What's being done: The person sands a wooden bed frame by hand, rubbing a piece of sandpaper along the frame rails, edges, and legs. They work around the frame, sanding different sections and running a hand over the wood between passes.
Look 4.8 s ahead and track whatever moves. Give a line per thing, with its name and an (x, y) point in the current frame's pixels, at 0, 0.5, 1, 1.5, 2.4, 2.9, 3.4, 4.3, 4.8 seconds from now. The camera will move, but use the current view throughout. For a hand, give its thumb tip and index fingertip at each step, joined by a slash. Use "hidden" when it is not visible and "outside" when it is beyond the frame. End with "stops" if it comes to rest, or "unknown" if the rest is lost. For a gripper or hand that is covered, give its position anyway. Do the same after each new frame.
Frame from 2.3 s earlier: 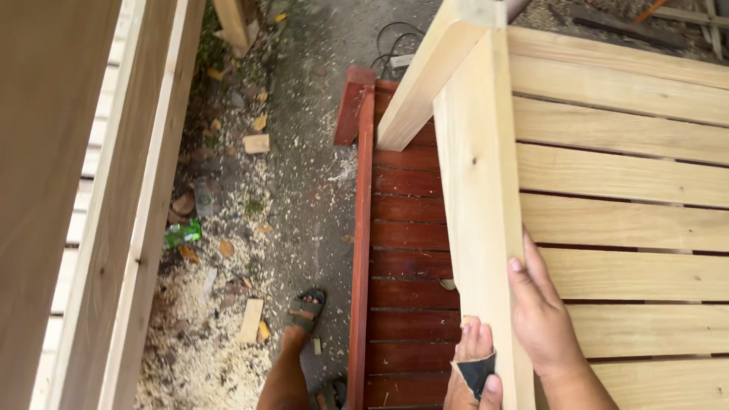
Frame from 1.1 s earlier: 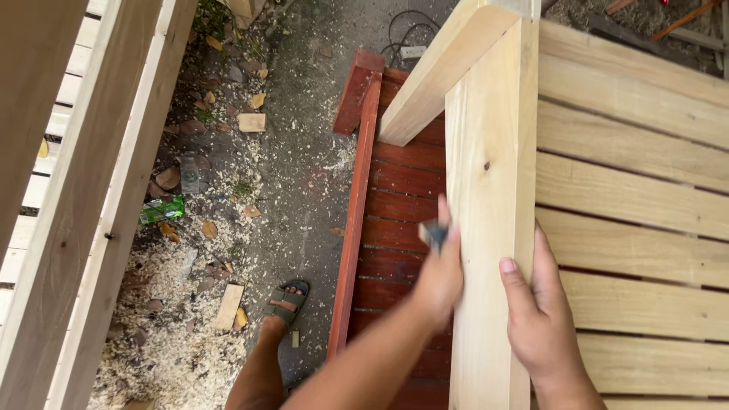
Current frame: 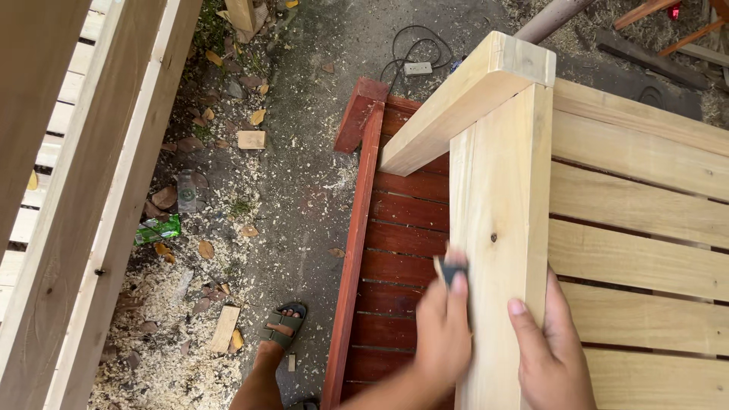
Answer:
black and tan sandpaper piece: (451, 271) (461, 189) (471, 222) (485, 150) (471, 150) (462, 162) (468, 159) (451, 184) (462, 215)
left hand: (457, 286)/(466, 270) (467, 201)/(471, 207) (478, 215)/(481, 198) (499, 150)/(504, 138) (494, 143)/(490, 134) (475, 151)/(479, 136) (476, 148)/(483, 129) (466, 183)/(471, 162) (476, 223)/(480, 186)
right hand: (514, 298)/(526, 251) (519, 251)/(529, 210) (518, 256)/(531, 212) (515, 250)/(529, 207) (507, 250)/(522, 209) (514, 251)/(530, 213) (515, 255)/(532, 215) (554, 254)/(545, 236) (560, 246)/(539, 229)

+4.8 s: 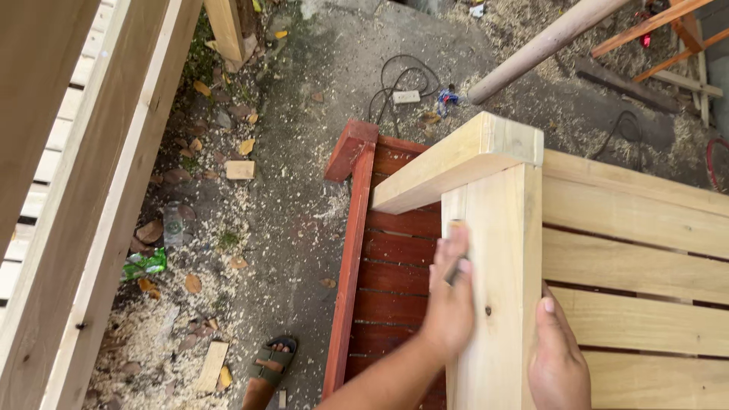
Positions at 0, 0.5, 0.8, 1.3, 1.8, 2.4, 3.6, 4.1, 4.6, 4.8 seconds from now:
black and tan sandpaper piece: (454, 266) (498, 314) (475, 272) (494, 353) (502, 316) (487, 323) (467, 286) (474, 257) (484, 249) (461, 229)
left hand: (468, 275)/(471, 238) (496, 335)/(503, 297) (484, 297)/(486, 257) (505, 369)/(517, 328) (495, 336)/(505, 307) (484, 324)/(492, 301) (482, 298)/(493, 272) (476, 266)/(483, 236) (484, 245)/(493, 222) (473, 232)/(475, 214)
right hand: (550, 301)/(529, 279) (553, 297)/(530, 276) (552, 291)/(526, 268) (551, 284)/(526, 264) (553, 280)/(528, 261) (550, 280)/(526, 263) (554, 277)/(527, 256) (553, 281)/(529, 257) (550, 285)/(525, 259) (548, 285)/(522, 261)

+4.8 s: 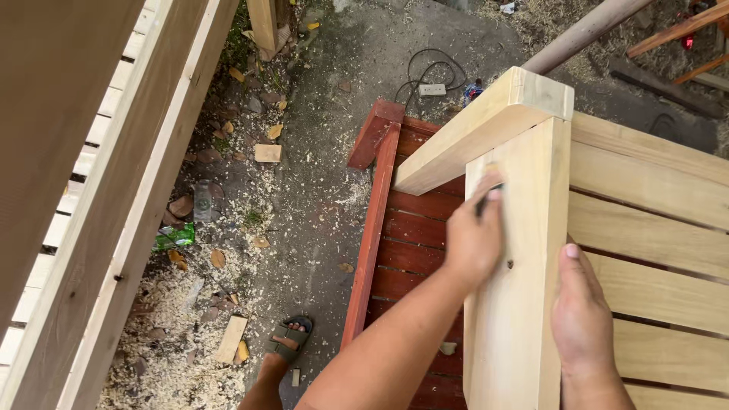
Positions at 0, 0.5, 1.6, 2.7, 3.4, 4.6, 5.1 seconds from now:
black and tan sandpaper piece: (486, 197) (540, 181) (477, 375) (457, 399) (464, 360) (450, 321) (452, 327)
left hand: (499, 199)/(501, 182) (537, 178)/(548, 156) (494, 364)/(506, 328) (479, 380)/(491, 342) (477, 358)/(475, 326) (465, 334)/(470, 331) (474, 329)/(476, 328)
right hand: (575, 250)/(548, 231) (572, 251)/(547, 232) (552, 331)/(534, 291) (661, 378)/(540, 298) (653, 371)/(538, 296) (575, 323)/(526, 283) (578, 323)/(526, 284)

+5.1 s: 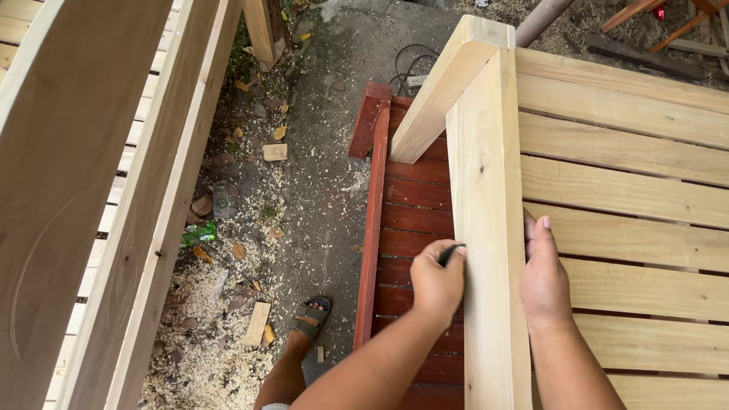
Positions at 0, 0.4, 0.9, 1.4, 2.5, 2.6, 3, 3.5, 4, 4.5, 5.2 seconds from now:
black and tan sandpaper piece: (449, 254) (461, 254) (449, 255) (453, 243) (512, 308) (499, 282) (504, 307) hidden hidden hidden hidden
left hand: (467, 251)/(470, 253) (473, 246)/(477, 245) (466, 254)/(467, 255) (473, 244)/(473, 245) (521, 301)/(502, 256) (510, 273)/(496, 229) (517, 285)/(505, 241) (494, 295)/(478, 258) (505, 287)/(482, 248) (453, 140)/(453, 137) (480, 258)/(466, 222)
right hand: (547, 220)/(505, 204) (550, 219)/(506, 202) (551, 220)/(509, 204) (555, 219)/(510, 204) (567, 226)/(513, 209) (570, 226)/(514, 210) (573, 230)/(520, 213) (574, 233)/(520, 218) (524, 213)/(515, 195) (511, 217)/(510, 199) (522, 212)/(501, 199)

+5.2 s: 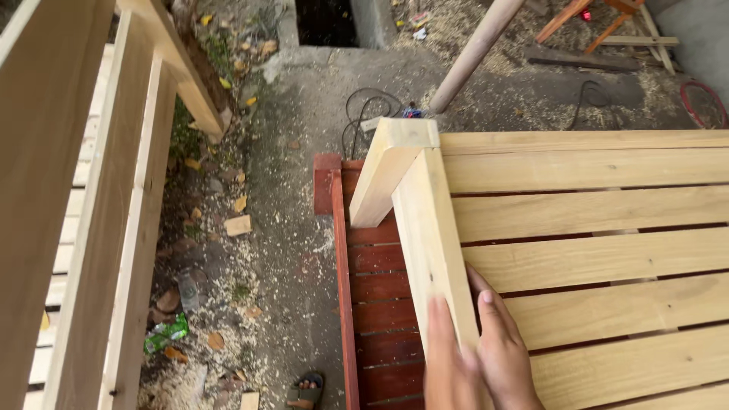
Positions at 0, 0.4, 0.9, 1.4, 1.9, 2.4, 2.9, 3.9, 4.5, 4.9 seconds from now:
black and tan sandpaper piece: hidden hidden (471, 340) outside hidden hidden hidden hidden hidden hidden
left hand: (459, 340)/(437, 299) (440, 224)/(451, 211) (491, 406)/(512, 372) outside outside outside outside outside outside outside
right hand: (490, 290)/(468, 269) (557, 344)/(512, 314) outside outside outside outside outside outside outside outside

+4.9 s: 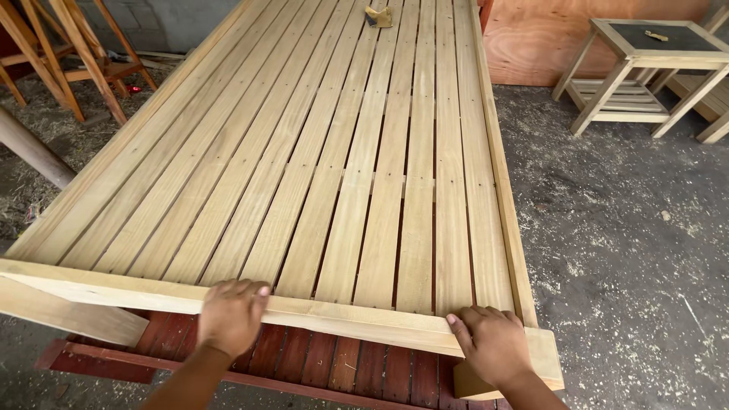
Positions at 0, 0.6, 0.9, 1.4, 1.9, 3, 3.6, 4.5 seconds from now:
black and tan sandpaper piece: hidden (423, 307) (407, 299) (366, 271) (323, 275) (307, 308) (213, 291) (483, 366)
left hand: (268, 291)/(267, 291) (431, 314)/(436, 307) (409, 300)/(411, 284) (372, 284)/(373, 263) (326, 270)/(316, 269) (314, 311)/(325, 284) (230, 289)/(221, 288) (529, 381)/(516, 343)
right hand: (450, 320)/(457, 321) (427, 322)/(430, 305) (414, 300)/(415, 285) (379, 276)/(383, 263) (335, 280)/(338, 273) (327, 281)/(325, 270) (445, 291)/(449, 273) (536, 311)/(509, 316)

